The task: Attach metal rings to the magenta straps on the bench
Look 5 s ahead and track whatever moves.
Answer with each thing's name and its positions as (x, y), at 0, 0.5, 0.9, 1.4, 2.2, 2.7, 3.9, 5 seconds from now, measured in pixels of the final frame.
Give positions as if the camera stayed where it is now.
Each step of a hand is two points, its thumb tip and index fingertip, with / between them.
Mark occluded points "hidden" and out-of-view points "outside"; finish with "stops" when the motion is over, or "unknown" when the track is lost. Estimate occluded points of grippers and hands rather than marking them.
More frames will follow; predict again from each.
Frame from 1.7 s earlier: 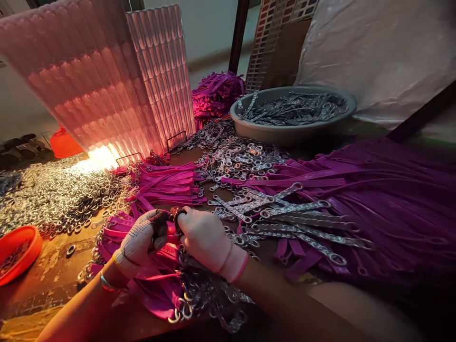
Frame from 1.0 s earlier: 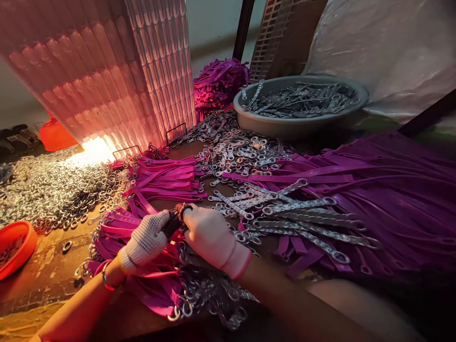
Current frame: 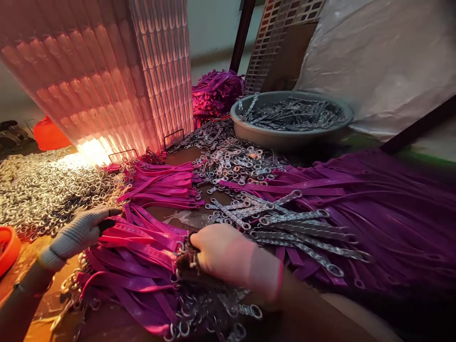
small dark-handled scissors: (190, 249) (213, 198) (188, 213) (181, 227) (209, 195) (184, 217) (181, 221) (204, 201)
left hand: (117, 219)/(121, 213) (161, 211)/(176, 219) (166, 216)/(167, 233) (175, 224)/(169, 229) (192, 212)/(198, 206) (172, 213)/(165, 223) (163, 235)/(171, 233) (171, 231)/(175, 228)
right hand: (192, 244)/(199, 244) (219, 203)/(214, 203) (188, 220)/(179, 215) (190, 233)/(184, 233) (212, 200)/(202, 198) (195, 226)/(186, 224) (188, 229)/(179, 226) (204, 209)/(204, 211)

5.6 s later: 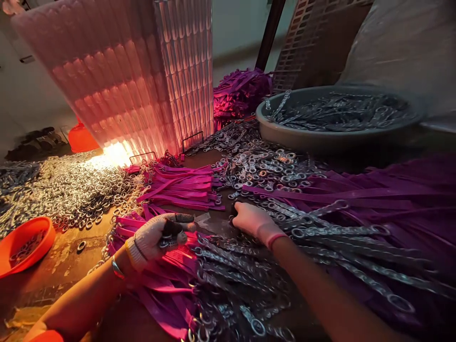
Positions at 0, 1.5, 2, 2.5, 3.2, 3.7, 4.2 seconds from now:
small dark-handled scissors: (234, 211) (203, 220) (204, 219) (208, 215) (200, 219) (203, 220) (203, 232)
magenta strap: hidden hidden hidden hidden (186, 193) (179, 199) (176, 195)
left hand: (184, 223)/(190, 218) (197, 221)/(193, 225) (195, 172)/(196, 173) (215, 163)/(211, 166) (200, 224)/(191, 231) (194, 225)/(192, 234) (187, 228)/(184, 230)
right hand: (239, 218)/(235, 215) (212, 233)/(203, 229) (214, 232)/(207, 232) (219, 225)/(208, 222) (211, 227)/(204, 229) (213, 235)/(205, 227) (216, 238)/(207, 238)

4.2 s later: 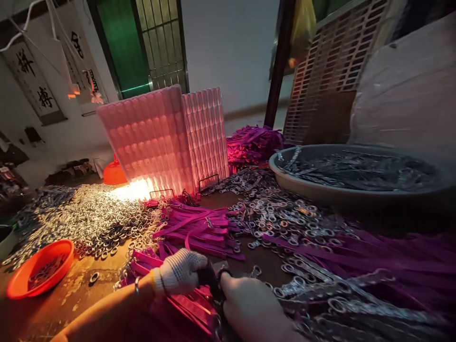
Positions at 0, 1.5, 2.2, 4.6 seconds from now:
small dark-handled scissors: (221, 279) (241, 258) (234, 264) (235, 250)
left hand: (203, 271)/(200, 273) (230, 268)/(232, 250) (229, 263)/(228, 269) (218, 233)/(216, 237)
right hand: (235, 290)/(225, 288) (243, 266)/(226, 247) (246, 274)/(234, 271) (243, 262)/(236, 258)

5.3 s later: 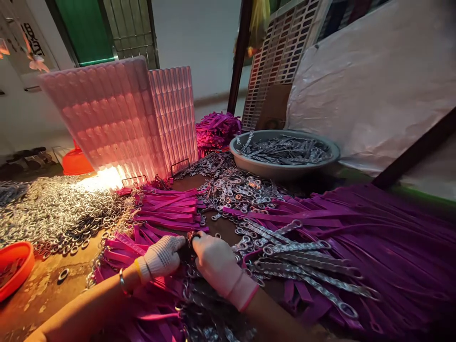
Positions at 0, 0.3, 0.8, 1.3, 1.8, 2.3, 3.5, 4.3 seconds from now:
small dark-handled scissors: (192, 240) (193, 238) (193, 253) (198, 264) (220, 246) (210, 239) (201, 250) (196, 244)
handful of metal rings: hidden hidden hidden hidden (171, 235) (188, 244) hidden hidden
left hand: (185, 256)/(186, 254) (185, 245)/(186, 254) (194, 258)/(193, 264) (125, 237)/(128, 232) (178, 220)/(182, 218) (194, 234)/(197, 228) (194, 236)/(189, 244) (193, 189)/(193, 189)
right hand: (199, 247)/(194, 247) (203, 253)/(194, 244) (199, 265)/(198, 262) (203, 284)/(201, 276) (224, 252)/(217, 251) (211, 246)/(199, 239) (208, 258)/(202, 252) (204, 253)/(197, 252)

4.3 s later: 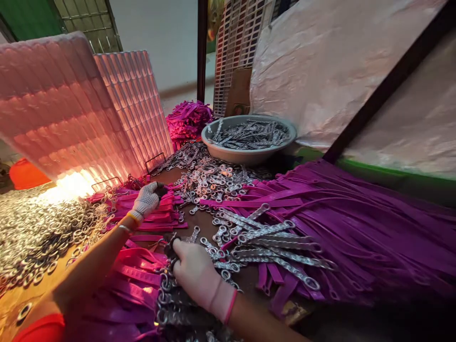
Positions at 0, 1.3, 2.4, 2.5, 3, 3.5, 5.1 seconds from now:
small dark-handled scissors: (171, 251) (164, 255) (229, 209) (228, 208) (204, 225) (172, 246) (171, 250)
handful of metal rings: hidden hidden (134, 257) (144, 258) (143, 264) (151, 269) hidden
right hand: (180, 259)/(173, 258) (174, 268)/(169, 263) (231, 212)/(231, 212) (233, 213)/(232, 213) (225, 214)/(223, 215) (171, 255)/(162, 252) (180, 257)/(177, 260)

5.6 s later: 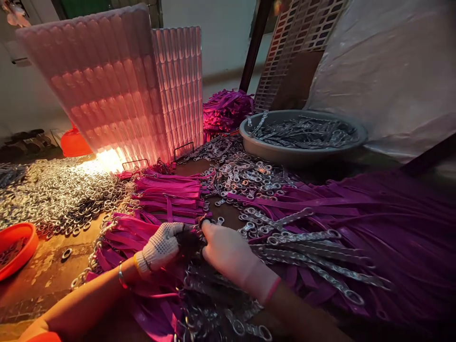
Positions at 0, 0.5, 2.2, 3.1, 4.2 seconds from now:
small dark-handled scissors: (201, 231) (197, 244) (205, 227) (213, 221) (205, 236)
handful of metal rings: hidden hidden hidden (195, 225) (191, 242)
magenta strap: (169, 209) (162, 207) (168, 223) hidden hidden
left hand: (198, 235)/(195, 244) (184, 238)/(182, 245) (152, 219)/(156, 216) (195, 218)/(190, 201) (200, 229)/(199, 217)
right hand: (213, 244)/(203, 235) (209, 256)/(203, 253) (211, 233)/(210, 232) (209, 223)/(197, 213) (206, 246)/(199, 242)

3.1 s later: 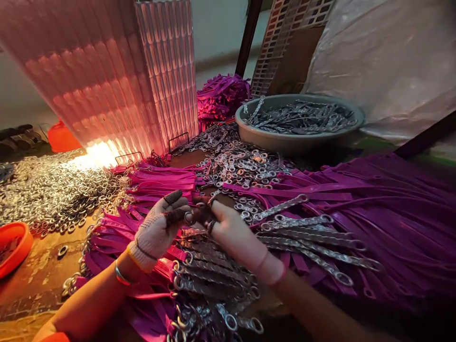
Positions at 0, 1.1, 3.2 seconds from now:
small dark-handled scissors: (205, 213) (198, 227) hidden
handful of metal rings: (187, 218) (184, 235) hidden
left hand: (187, 210)/(181, 193) (192, 221)/(191, 209) (174, 215)/(175, 226)
right hand: (201, 215)/(189, 206) (199, 238)/(192, 234) unknown

